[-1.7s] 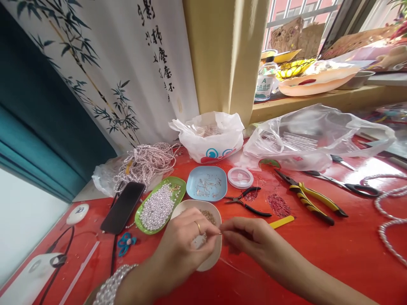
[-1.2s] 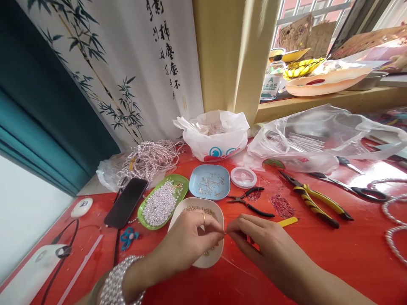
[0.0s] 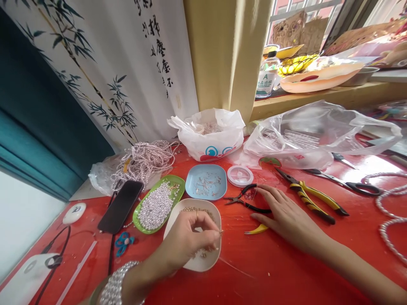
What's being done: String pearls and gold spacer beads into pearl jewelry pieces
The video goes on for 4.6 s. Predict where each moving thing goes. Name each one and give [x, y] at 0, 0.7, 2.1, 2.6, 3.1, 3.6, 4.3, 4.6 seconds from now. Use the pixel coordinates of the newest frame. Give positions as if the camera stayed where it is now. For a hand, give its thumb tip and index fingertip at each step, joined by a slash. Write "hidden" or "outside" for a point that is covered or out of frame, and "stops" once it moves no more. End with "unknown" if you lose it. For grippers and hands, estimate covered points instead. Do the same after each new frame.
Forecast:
black-handled pliers: [244, 199] [246, 202] hidden [238, 251] [239, 249] [240, 248] [256, 251] [272, 238]
thin clear beading wire: [221, 232] [220, 230] [207, 214] [212, 219] [213, 219] [213, 221] [212, 221] [214, 224]
left hand: [218, 235]/[217, 237] [217, 232]/[213, 237] [206, 213]/[204, 217] [209, 219]/[207, 224] [210, 222]/[208, 227] [211, 223]/[208, 228] [210, 218]/[206, 226] [214, 222]/[211, 227]

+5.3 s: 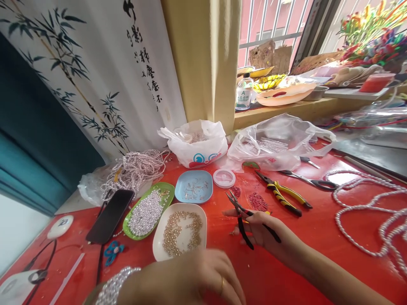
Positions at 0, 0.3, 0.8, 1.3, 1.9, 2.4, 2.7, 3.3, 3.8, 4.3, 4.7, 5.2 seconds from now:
black-handled pliers: [244, 217] [248, 221] [274, 216] [268, 225] stops
yellow and black pliers: [280, 191] [280, 191] [280, 191] [274, 188] [279, 203] [255, 204] [250, 198] [244, 202] [244, 201] [243, 201] [242, 202] [255, 191]
thin clear beading wire: [220, 200] [229, 193] [230, 187] [226, 183] [227, 184] [225, 186] [228, 192] [227, 193] stops
right hand: [247, 215]/[226, 210] [253, 220]/[229, 216] [274, 227]/[264, 211] [272, 194]/[279, 193] [280, 197]/[275, 205] [253, 196]/[254, 205] [246, 190]/[247, 196] [240, 195]/[239, 203] [237, 200]/[236, 208] [235, 201]/[242, 213] [233, 204]/[245, 215] [243, 190]/[252, 202]

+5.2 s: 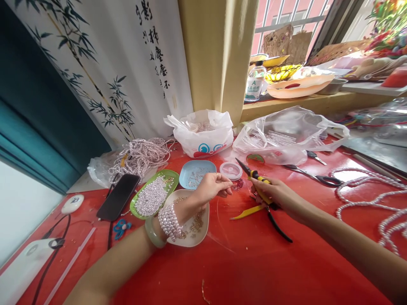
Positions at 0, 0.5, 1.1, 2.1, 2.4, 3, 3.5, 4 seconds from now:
thin clear beading wire: [231, 184] [222, 166] [200, 175] [209, 187] [197, 191] stops
small pearl bead: hidden hidden hidden hidden [187, 181] [194, 190] stops
left hand: [237, 183]/[232, 186] [224, 166]/[220, 165] [194, 169]/[192, 170] [175, 176]/[175, 177] [187, 179]/[187, 179] [195, 191]/[196, 189] stops
right hand: [248, 180]/[256, 192] [257, 180]/[263, 182] [203, 177]/[204, 183] [209, 195]/[201, 194] [199, 193]/[197, 200] [200, 193]/[202, 201] [201, 196]/[202, 203] [200, 196]/[202, 203]

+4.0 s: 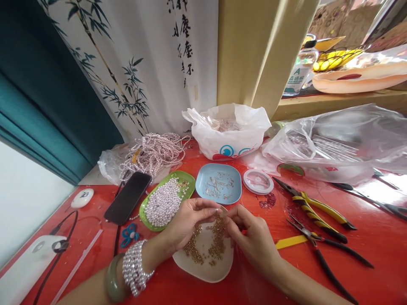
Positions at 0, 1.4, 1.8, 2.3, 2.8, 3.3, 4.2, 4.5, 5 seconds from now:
left hand: [218, 209]/[219, 208] [214, 202]/[220, 202] [211, 217]/[215, 218] [212, 227]/[217, 228] [212, 221]/[215, 224] [219, 214]/[217, 213] [219, 214]/[218, 215] [219, 211]/[222, 213] [221, 217]/[219, 216]
right hand: [225, 218]/[227, 227] [227, 212]/[224, 216] [231, 210]/[229, 213] [231, 214]/[232, 216] [230, 216]/[230, 219] [224, 222]/[222, 228] stops

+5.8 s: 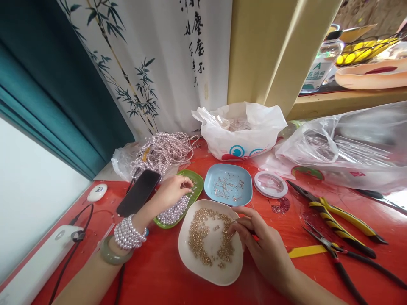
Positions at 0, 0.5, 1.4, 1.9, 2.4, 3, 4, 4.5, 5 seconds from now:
thin clear beading wire: [233, 221] [231, 219] [229, 222] [229, 221] [229, 218] [237, 212] [235, 215] [234, 217] [232, 223]
small pearl bead: hidden [209, 197] [226, 217] [228, 220] hidden hidden hidden hidden hidden
left hand: [192, 190]/[194, 189] [210, 198]/[209, 195] [228, 219]/[226, 215] [229, 219]/[230, 219] [227, 215]/[231, 214] [212, 217]/[218, 222] [220, 219]/[222, 223] [220, 217]/[219, 223] [227, 212]/[225, 214]
right hand: [237, 223]/[232, 215] [235, 221]/[233, 227] [232, 224]/[232, 231] [231, 225]/[229, 220] [234, 222]/[228, 226] [242, 214]/[233, 208] [237, 215]/[236, 224] [237, 217]/[236, 226] [234, 223]/[235, 234]

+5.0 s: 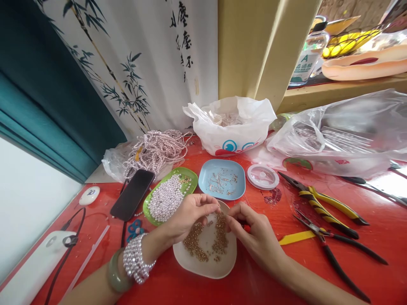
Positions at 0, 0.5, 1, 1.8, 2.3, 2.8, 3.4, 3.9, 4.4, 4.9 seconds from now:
left hand: [220, 206]/[218, 207] [220, 206]/[218, 207] [219, 206]/[218, 206] [188, 179]/[190, 178] [177, 183]/[182, 184] [180, 184]/[183, 185] [190, 186]/[192, 187] [220, 212]/[217, 209] [220, 213]/[216, 209] [221, 218]/[217, 212]
right hand: [228, 216]/[229, 226] [228, 217]/[230, 226] [228, 218]/[229, 226] [230, 211]/[228, 219] [232, 212]/[227, 207] [228, 212]/[226, 214] [227, 213]/[225, 216] [225, 218]/[225, 228] stops

